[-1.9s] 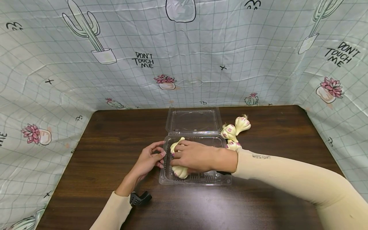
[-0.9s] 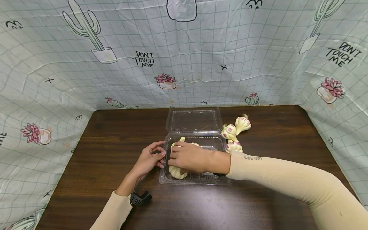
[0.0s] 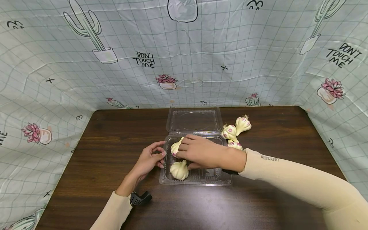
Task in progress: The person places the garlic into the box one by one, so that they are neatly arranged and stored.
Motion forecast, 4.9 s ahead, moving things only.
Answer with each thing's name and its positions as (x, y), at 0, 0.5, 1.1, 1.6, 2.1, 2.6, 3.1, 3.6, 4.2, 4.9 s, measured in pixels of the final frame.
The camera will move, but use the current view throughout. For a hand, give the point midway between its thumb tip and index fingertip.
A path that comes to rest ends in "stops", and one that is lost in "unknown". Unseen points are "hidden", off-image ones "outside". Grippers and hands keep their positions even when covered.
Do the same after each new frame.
garlic bulb: (243, 125) (243, 125) (243, 125) (243, 125) (243, 125) (243, 125) (243, 125) (245, 127) (252, 124) (233, 138)
right hand: (185, 162) (209, 140) (241, 133) (249, 127) (245, 125) (241, 126) (240, 127) (241, 127) (245, 124) (226, 142)

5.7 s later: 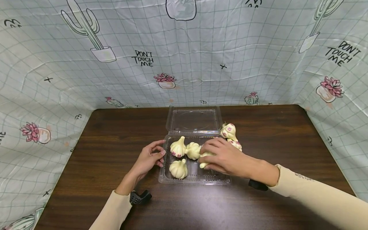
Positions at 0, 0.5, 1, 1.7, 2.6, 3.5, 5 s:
garlic bulb: (208, 159) (200, 167) (198, 169) stops
right hand: (202, 163) (197, 172) (194, 174) (191, 172) (198, 164) (236, 140) (235, 128)

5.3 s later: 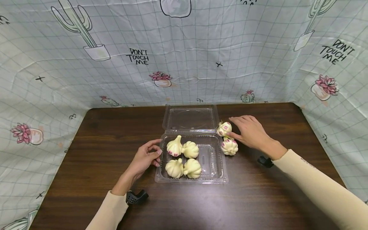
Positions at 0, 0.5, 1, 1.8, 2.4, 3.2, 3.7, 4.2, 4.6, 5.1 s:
garlic bulb: (224, 129) (225, 129) (228, 126) (232, 125) (221, 136) (208, 148) stops
right hand: (229, 126) (226, 127) (228, 126) (231, 125) (218, 136) (207, 150) (207, 152) (207, 152) (207, 152) (209, 148)

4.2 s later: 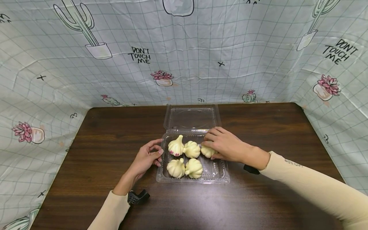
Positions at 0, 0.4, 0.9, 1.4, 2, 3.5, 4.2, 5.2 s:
right hand: (208, 152) (209, 152) (210, 148) (226, 136) (237, 139) (234, 144) (231, 146) (230, 147)

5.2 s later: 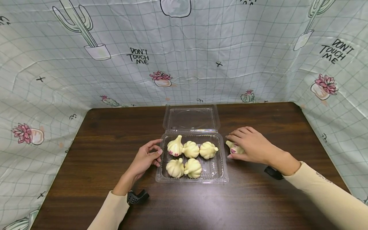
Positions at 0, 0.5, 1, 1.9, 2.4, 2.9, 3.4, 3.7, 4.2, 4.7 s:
garlic bulb: (236, 149) (236, 149) (238, 144) (238, 134) (229, 142) (217, 153) (213, 162) (212, 165) (211, 166) (210, 167)
right hand: (228, 147) (233, 147) (236, 143) (237, 133) (228, 141) (215, 152) (212, 162) (211, 166) (210, 166) (208, 167)

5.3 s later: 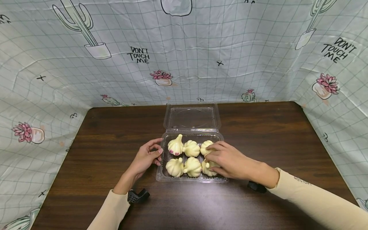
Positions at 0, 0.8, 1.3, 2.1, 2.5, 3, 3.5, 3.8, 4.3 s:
right hand: (209, 166) (212, 160) (216, 151) (227, 128) (226, 123) (224, 120) (219, 122) stops

